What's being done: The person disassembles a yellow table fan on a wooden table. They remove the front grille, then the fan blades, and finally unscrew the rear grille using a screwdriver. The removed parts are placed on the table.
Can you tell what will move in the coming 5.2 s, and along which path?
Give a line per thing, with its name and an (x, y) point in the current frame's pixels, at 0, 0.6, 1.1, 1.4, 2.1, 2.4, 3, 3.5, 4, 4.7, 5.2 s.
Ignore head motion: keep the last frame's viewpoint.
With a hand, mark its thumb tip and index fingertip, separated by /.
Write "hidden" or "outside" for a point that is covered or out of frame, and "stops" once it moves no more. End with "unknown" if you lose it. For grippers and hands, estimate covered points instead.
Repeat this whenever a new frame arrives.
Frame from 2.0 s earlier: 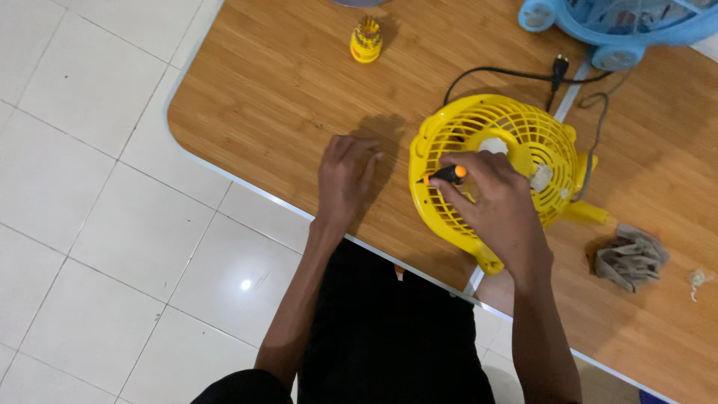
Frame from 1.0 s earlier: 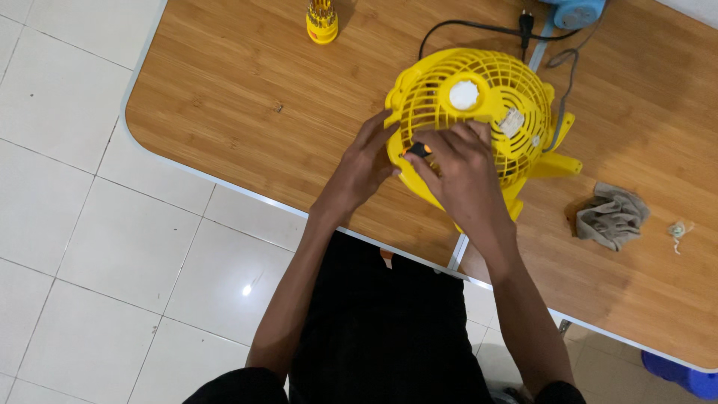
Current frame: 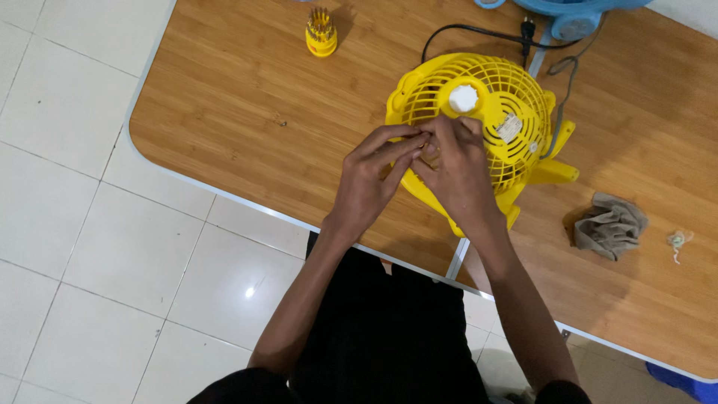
black and orange screwdriver: (427, 146) (419, 151) (415, 149) (415, 150) (417, 151) (418, 151) (406, 146) hidden hidden (416, 150) (419, 155)
right hand: (412, 155)/(423, 131) (417, 161)/(424, 127) (414, 161)/(423, 120) (412, 158)/(427, 98) (413, 158)/(426, 109) (410, 162)/(433, 113) (399, 160)/(421, 109) (401, 162)/(420, 111) (404, 163)/(419, 115) (404, 159)/(434, 110) (408, 163)/(430, 113)

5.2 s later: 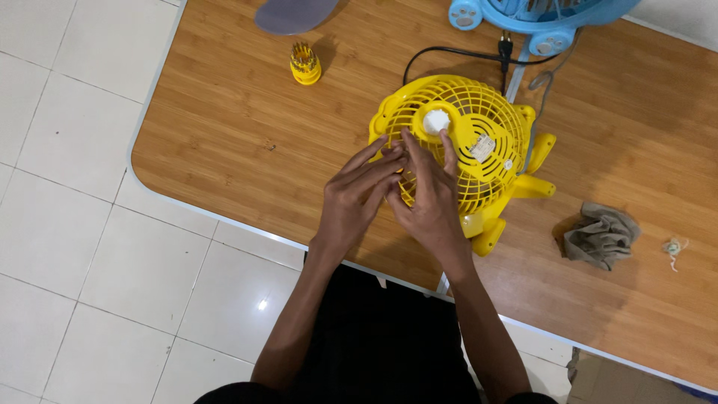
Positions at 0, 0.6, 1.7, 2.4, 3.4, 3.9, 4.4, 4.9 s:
left hand: (397, 179)/(401, 159) (399, 178)/(401, 162) (399, 172)/(405, 149) (401, 179)/(398, 151) (377, 158)/(379, 139) (379, 181)/(379, 159) (381, 180)/(382, 165) (379, 172)/(376, 151)
right hand: (390, 178)/(406, 131) (390, 181)/(401, 133) (397, 174)/(405, 124) (397, 176)/(405, 128) (392, 176)/(390, 150) (394, 171)/(393, 145) (394, 170)/(391, 144) (417, 168)/(416, 143)

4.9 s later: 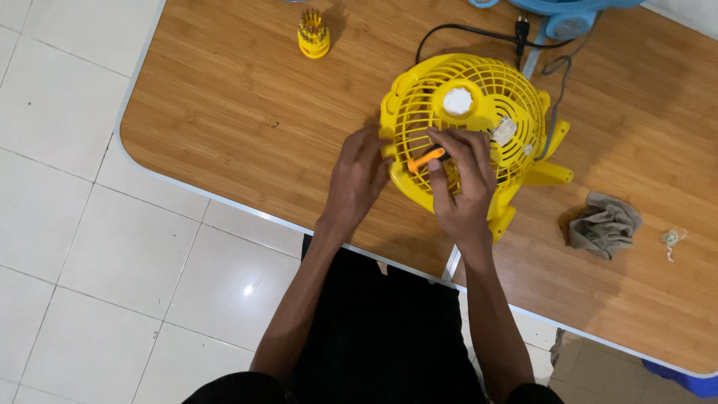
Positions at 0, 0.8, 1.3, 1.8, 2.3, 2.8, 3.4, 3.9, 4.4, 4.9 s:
black and orange screwdriver: (427, 158) (505, 170) (524, 212) (580, 252) (650, 268) (660, 267) (657, 289) (659, 281) (700, 280) (635, 299)
yellow fan body with rear grille: (464, 135) (465, 144) (482, 143) (553, 169) (622, 220) (608, 211) (606, 202) (575, 197) (599, 191) (599, 191)
yellow and blue front grille with eyes: hidden hidden (400, 104) (495, 126) (626, 189) (594, 176) (585, 163) (548, 137) (529, 138) (506, 120)
translucent white fan blade: hidden hidden hidden hidden hidden (570, 174) (577, 186) (554, 187) (582, 186) (591, 186)
left hand: (388, 163)/(386, 141) (391, 124)/(370, 95) (412, 128)/(398, 96) (506, 161)/(480, 95) (604, 248)/(612, 167) (581, 217)/(593, 147) (563, 198)/(577, 133) (530, 174)/(534, 114) (512, 159)/(509, 95) (484, 132)/(476, 71)
right hand: (433, 160)/(434, 134) (447, 174)/(470, 150) (485, 187)/(523, 172) (555, 218)/(597, 202) (574, 244)/(641, 219) (580, 243)/(651, 219) (613, 255)/(675, 241) (650, 248)/(661, 249) (709, 259)/(694, 251) outside/(699, 270)

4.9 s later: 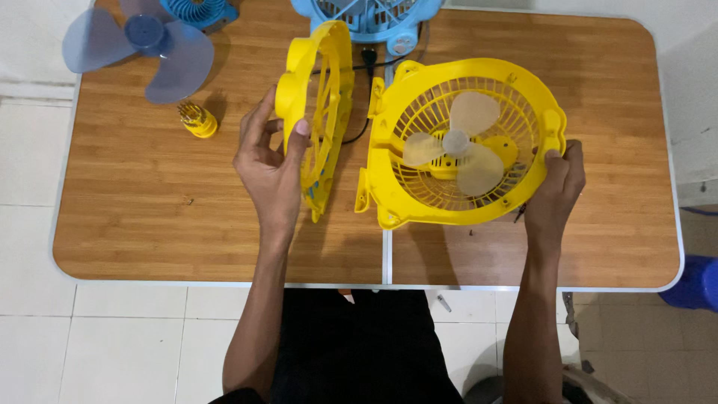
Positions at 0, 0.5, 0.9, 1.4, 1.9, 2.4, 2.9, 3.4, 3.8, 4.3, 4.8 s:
black and orange screwdriver: (522, 210) (502, 216) (490, 219) (497, 205) (509, 180) (581, 209) (644, 245) (626, 264) (631, 254) (629, 231) (615, 224)
yellow fan body with rear grille: (462, 144) (453, 149) (428, 152) (438, 153) stops
yellow and blue front grille with eyes: (317, 112) (312, 110) (313, 107) (318, 103) (383, 106) (482, 100) (602, 130) (624, 166) (621, 167) (621, 171) (616, 175)
translucent white fan blade: (455, 143) (451, 148) (428, 152) (439, 156) stops
left hand: (305, 125)/(278, 90) (299, 123)/(271, 88) (298, 124)/(268, 89) (309, 134)/(282, 93) (419, 196)/(434, 150) (491, 197)/(548, 163) (572, 203)/(627, 188) (593, 210)/(639, 203) (587, 212)/(622, 206) (587, 188)/(601, 176) (587, 194)/(582, 187)
right hand: (555, 153)/(546, 165) (543, 162)/(530, 165) (507, 165)/(498, 169) (475, 139)/(473, 137) (533, 127)/(489, 113) (569, 155)/(564, 149) (639, 207)/(648, 199) (635, 230)/(645, 230) (636, 227)/(656, 230) (625, 208)/(635, 203) (610, 205)/(619, 202)

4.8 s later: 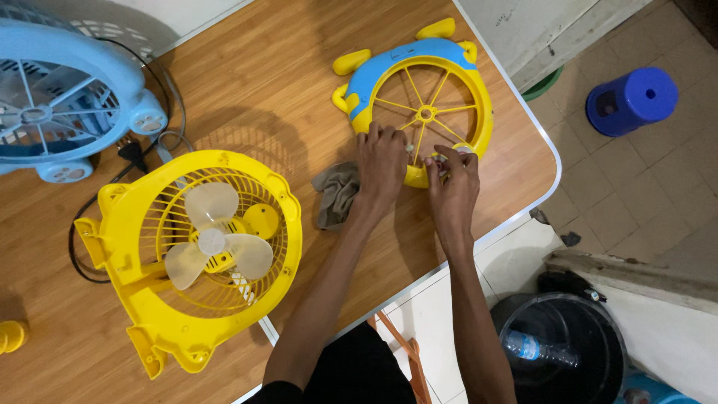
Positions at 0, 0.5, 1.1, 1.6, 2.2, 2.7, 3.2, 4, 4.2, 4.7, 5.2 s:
black and orange screwdriver: (444, 175) (415, 176) (232, 244) (132, 300) (99, 281) (115, 271) (114, 257) (132, 250) (166, 242) (243, 214) (238, 207)
small whitish knob with string: (408, 147) (382, 149) (102, 286) hidden hidden hidden hidden hidden hidden (116, 329) (116, 329)
left hand: (410, 152)/(402, 145) (378, 162)/(378, 141) (103, 300)/(88, 283) (144, 318)/(137, 308) (131, 288)/(124, 282) (138, 284)/(129, 274) (95, 242)/(94, 237) (101, 262)/(87, 257) (122, 274)/(90, 261) (253, 235)/(249, 223) (245, 245)/(188, 209)
right hand: (428, 159)/(437, 148) (386, 153)/(390, 149) (184, 227)/(187, 221) (81, 268)/(81, 261) (57, 239)/(58, 234) (75, 228)/(80, 224) (103, 229)/(91, 217) (108, 218)/(106, 212) (145, 207)/(142, 200) (232, 201)/(229, 183) (219, 213)/(226, 203)

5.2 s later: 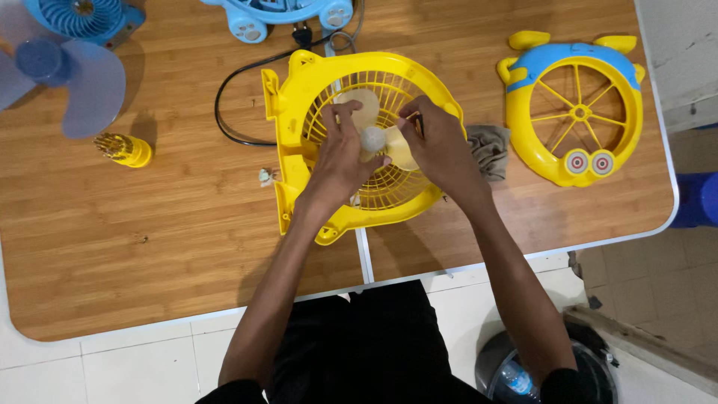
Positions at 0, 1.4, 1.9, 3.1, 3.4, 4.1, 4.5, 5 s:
black and orange screwdriver: (414, 121) (394, 136) (394, 134) hidden hidden (434, 183) (430, 188) (360, 137)
yellow fan body with rear grille: (366, 141) (366, 141) (366, 141) (376, 160) (377, 159) (371, 164) stops
translucent white fan blade: (372, 139) (380, 154) (381, 154) (382, 163) (382, 162) (387, 163) (381, 162) (302, 152)
left hand: (388, 161)/(359, 103) (390, 163)/(378, 150) (395, 166)/(381, 147) (391, 158)/(372, 162) (386, 156)/(379, 161) (393, 151)/(379, 155) (390, 146)/(376, 146) (321, 154)/(289, 140)
right hand: (396, 118)/(403, 113) (367, 157)/(391, 152) (367, 158)/(397, 155) (376, 140)/(390, 162) (377, 140)/(386, 164) (380, 136)/(383, 167) (384, 130)/(376, 146) (325, 138)/(330, 143)

